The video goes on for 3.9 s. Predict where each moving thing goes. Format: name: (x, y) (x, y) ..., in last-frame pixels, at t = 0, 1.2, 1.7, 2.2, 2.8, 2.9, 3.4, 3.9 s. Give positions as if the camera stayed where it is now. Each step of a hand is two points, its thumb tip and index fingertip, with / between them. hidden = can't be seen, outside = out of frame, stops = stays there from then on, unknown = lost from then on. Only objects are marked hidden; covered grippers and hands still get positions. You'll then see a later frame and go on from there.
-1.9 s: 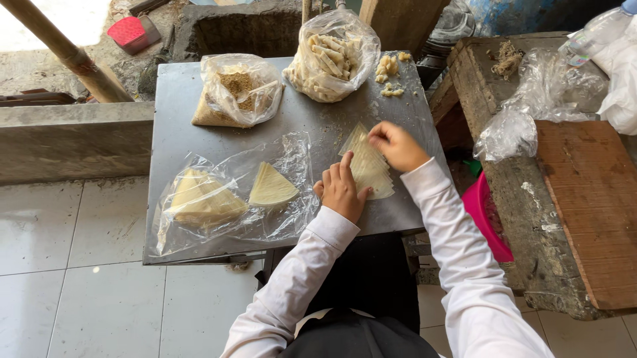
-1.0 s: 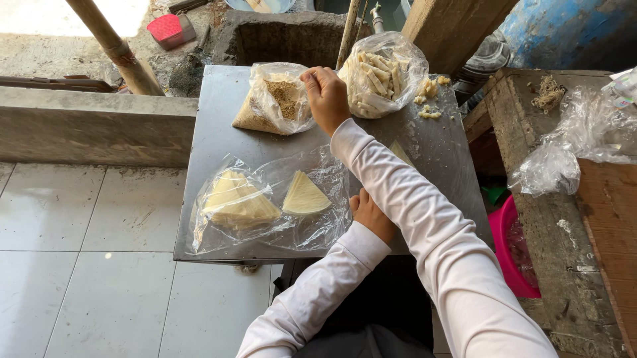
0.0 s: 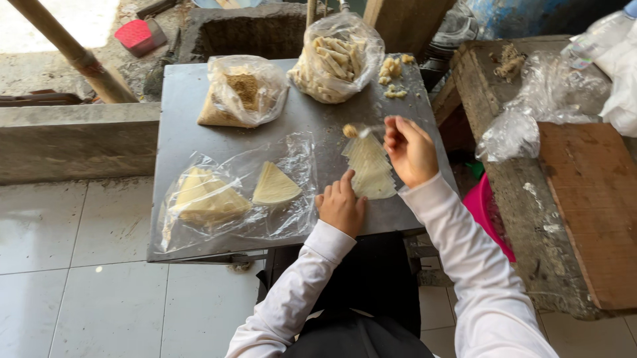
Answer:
small white plastic spoon: (357, 130) (369, 134) (248, 90) stops
left hand: (364, 199)/(350, 170) (359, 195)/(351, 171) (357, 195)/(351, 173) (357, 194)/(351, 170) (363, 194)/(369, 175) (365, 194)/(370, 176) (364, 187)/(368, 172) (367, 183)/(369, 170)
right hand: (401, 120)/(391, 122) (409, 133)/(394, 131) (247, 106)/(248, 58) (393, 189)/(401, 184) (375, 187)/(383, 182) (374, 186)/(382, 180) (373, 190)/(374, 184) (377, 188)/(379, 183)

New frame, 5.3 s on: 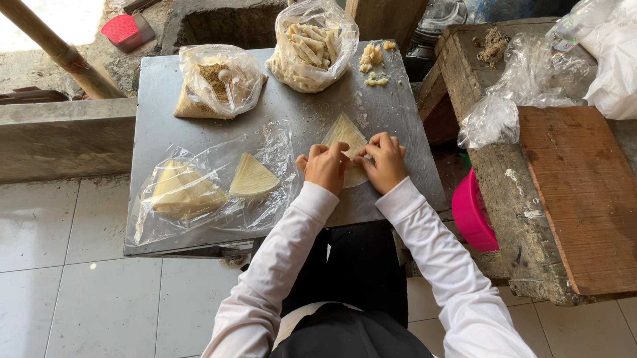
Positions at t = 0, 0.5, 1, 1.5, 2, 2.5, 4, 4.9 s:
small white plastic spoon: (226, 82) (226, 82) (226, 82) (226, 82) (221, 78) (233, 80) (355, 144) (323, 101)
thin triangular pastry wrapper: (348, 145) (346, 137) (347, 116) hidden hidden hidden hidden hidden
left hand: (346, 162)/(344, 149) (351, 176)/(330, 136) (346, 181)/(327, 149) (344, 181)/(331, 162) (338, 188)/(333, 180) (342, 187)/(333, 173) (334, 180)/(325, 154) (334, 175)/(336, 153)
right hand: (355, 161)/(360, 156) (342, 136)/(357, 131) (349, 116)/(351, 116) (240, 105)/(229, 91) (236, 98)/(228, 99) (241, 66)/(239, 76) (396, 130)/(382, 136) (368, 93)/(351, 95)

